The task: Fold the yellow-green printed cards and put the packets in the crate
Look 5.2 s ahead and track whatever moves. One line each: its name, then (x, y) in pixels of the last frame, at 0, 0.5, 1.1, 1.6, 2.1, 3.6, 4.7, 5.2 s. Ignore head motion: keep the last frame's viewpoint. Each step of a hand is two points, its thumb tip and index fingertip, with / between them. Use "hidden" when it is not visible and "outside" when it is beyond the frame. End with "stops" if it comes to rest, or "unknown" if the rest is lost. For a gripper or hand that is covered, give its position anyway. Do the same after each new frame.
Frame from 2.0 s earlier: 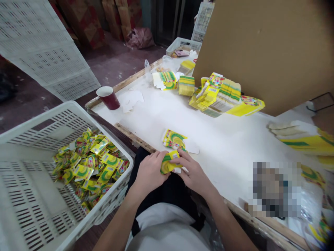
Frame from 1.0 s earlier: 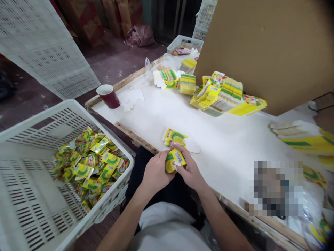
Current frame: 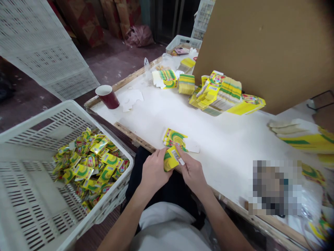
yellow-green printed card: (176, 139) (176, 139) (176, 139) (176, 139) (176, 139) (173, 142) (166, 158) (169, 162)
left hand: (170, 166)/(168, 150) (171, 167)/(169, 150) (173, 169)/(171, 151) (177, 169)/(174, 150) (175, 169)/(173, 149) (164, 162)/(156, 145) (170, 169)/(165, 150) (169, 171)/(168, 158)
right hand: (180, 161)/(175, 145) (177, 164)/(176, 145) (175, 166)/(178, 145) (180, 167)/(181, 146) (177, 167)/(185, 142) (179, 151)/(182, 144) (174, 161)/(170, 151) (167, 165)/(168, 142)

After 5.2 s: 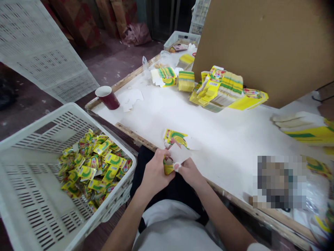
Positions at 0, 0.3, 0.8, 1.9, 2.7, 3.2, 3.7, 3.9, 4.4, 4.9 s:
yellow-green printed card: (171, 160) (172, 155) (171, 163) (87, 169) stops
yellow-green printed card: (176, 137) (176, 137) (176, 137) (176, 137) (174, 139) (173, 140) (153, 156) (149, 159) (167, 145) (159, 149)
left hand: (172, 169)/(170, 156) (168, 164)/(164, 148) (168, 169)/(170, 152) (145, 155)/(135, 142) (161, 162)/(159, 150) (165, 163)/(163, 152) (148, 153)/(157, 144) (142, 150)/(155, 147) (170, 143)/(171, 137) (156, 140)/(160, 138)
right hand: (169, 163)/(170, 141) (176, 156)/(173, 140) (181, 167)/(167, 164) (187, 145)/(183, 136) (182, 146)/(183, 139) (183, 147)/(181, 142) (164, 166)/(166, 164) (162, 170)/(165, 166) (170, 157)/(173, 145) (165, 162)/(163, 150)

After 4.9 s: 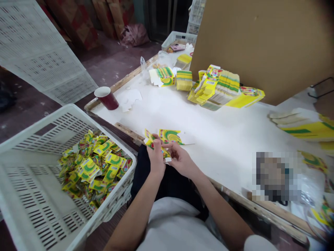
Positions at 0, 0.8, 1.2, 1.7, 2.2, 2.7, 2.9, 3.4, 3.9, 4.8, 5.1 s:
yellow-green printed card: (158, 146) (165, 157) (165, 152) (171, 158) (167, 156) (166, 153) (166, 152) (156, 147) (90, 168) stops
left hand: (155, 138)/(159, 136) (166, 185)/(170, 150) (167, 163)/(165, 145) (170, 164)/(170, 143) (169, 159)/(160, 143) (166, 160)/(164, 147) (165, 160)/(164, 146) (158, 155)/(151, 142) (123, 153)/(99, 148) (145, 152)/(142, 147) (154, 156)/(150, 145)
right hand: (164, 160)/(162, 148) (182, 144)/(175, 146) (175, 153)/(165, 150) (170, 153)/(162, 144) (174, 155)/(163, 144) (174, 157)/(165, 152) (171, 158)/(165, 149) (175, 152)/(175, 131) (186, 142)/(181, 136) (181, 143)/(174, 136) (176, 142)/(179, 134)

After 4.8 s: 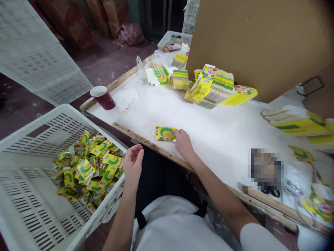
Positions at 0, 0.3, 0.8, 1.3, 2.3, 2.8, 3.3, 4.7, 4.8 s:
yellow-green printed card: (166, 134) (164, 130) (142, 149) (152, 146) (159, 146) (160, 142) (162, 142) stops
left hand: (143, 150)/(140, 146) (152, 153)/(148, 144) (118, 147)/(142, 142) (148, 143)/(148, 141) (163, 162)/(158, 146) (169, 155)/(157, 140) (172, 158)/(162, 134) stops
right hand: (178, 141)/(172, 134) (173, 140)/(176, 132) (152, 171)/(150, 158) (164, 154)/(161, 150) (169, 150)/(160, 153) (170, 146)/(167, 133) (164, 151)/(162, 140) (171, 149)/(170, 138) (171, 149)/(170, 138)

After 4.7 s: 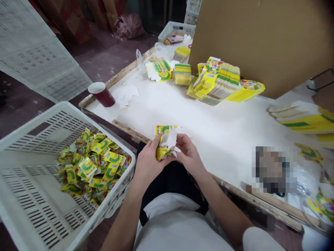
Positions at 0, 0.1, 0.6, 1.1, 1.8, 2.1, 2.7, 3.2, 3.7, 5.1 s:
yellow-green printed card: (165, 148) (165, 148) (169, 153) (164, 154) (164, 150) (104, 144) hidden hidden hidden hidden
yellow-green printed card: (163, 130) (163, 130) (163, 130) (163, 130) (163, 130) (163, 130) (163, 131) (143, 149) (152, 154) (150, 156)
left hand: (174, 155)/(163, 134) (174, 156)/(163, 134) (175, 161)/(168, 138) (170, 159)/(166, 142) (163, 158)/(164, 143) (122, 150)/(97, 139) (152, 152)/(146, 137) (131, 144)/(139, 140) (162, 158)/(153, 136) (157, 157)/(154, 144)
right hand: (173, 149)/(172, 137) (173, 149)/(172, 137) (173, 149)/(172, 136) (168, 160)/(162, 141) (168, 157)/(160, 149) (176, 138)/(174, 124) (170, 142)/(172, 130) (152, 156)/(152, 147) (163, 152)/(155, 155) (164, 156)/(153, 151)

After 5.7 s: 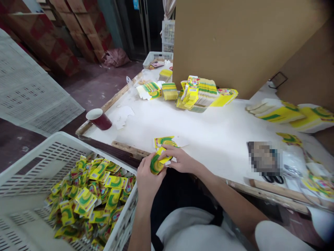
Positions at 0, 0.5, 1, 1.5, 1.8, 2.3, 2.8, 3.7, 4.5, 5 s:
yellow-green printed card: (160, 161) (161, 162) (71, 179) hidden hidden hidden hidden hidden hidden hidden
yellow-green printed card: (165, 142) (165, 142) (165, 142) (165, 143) (166, 141) (136, 169) (162, 152) (165, 165) (165, 167) (167, 167)
left hand: (164, 166)/(156, 153) (165, 167)/(158, 154) (114, 170)/(80, 176) (141, 167)/(131, 160) (151, 166)/(144, 158) (111, 170)/(133, 159) (148, 161)/(132, 148) (169, 169)/(160, 156) (166, 171)/(164, 153) (167, 173)/(164, 154)
right hand: (167, 162)/(159, 159) (167, 165)/(157, 159) (181, 144)/(176, 138) (180, 147)/(172, 140) (176, 147)/(173, 139) (151, 188)/(149, 170) (174, 149)/(170, 153) (164, 167)/(158, 148) (170, 171)/(159, 173) (171, 175)/(160, 176)

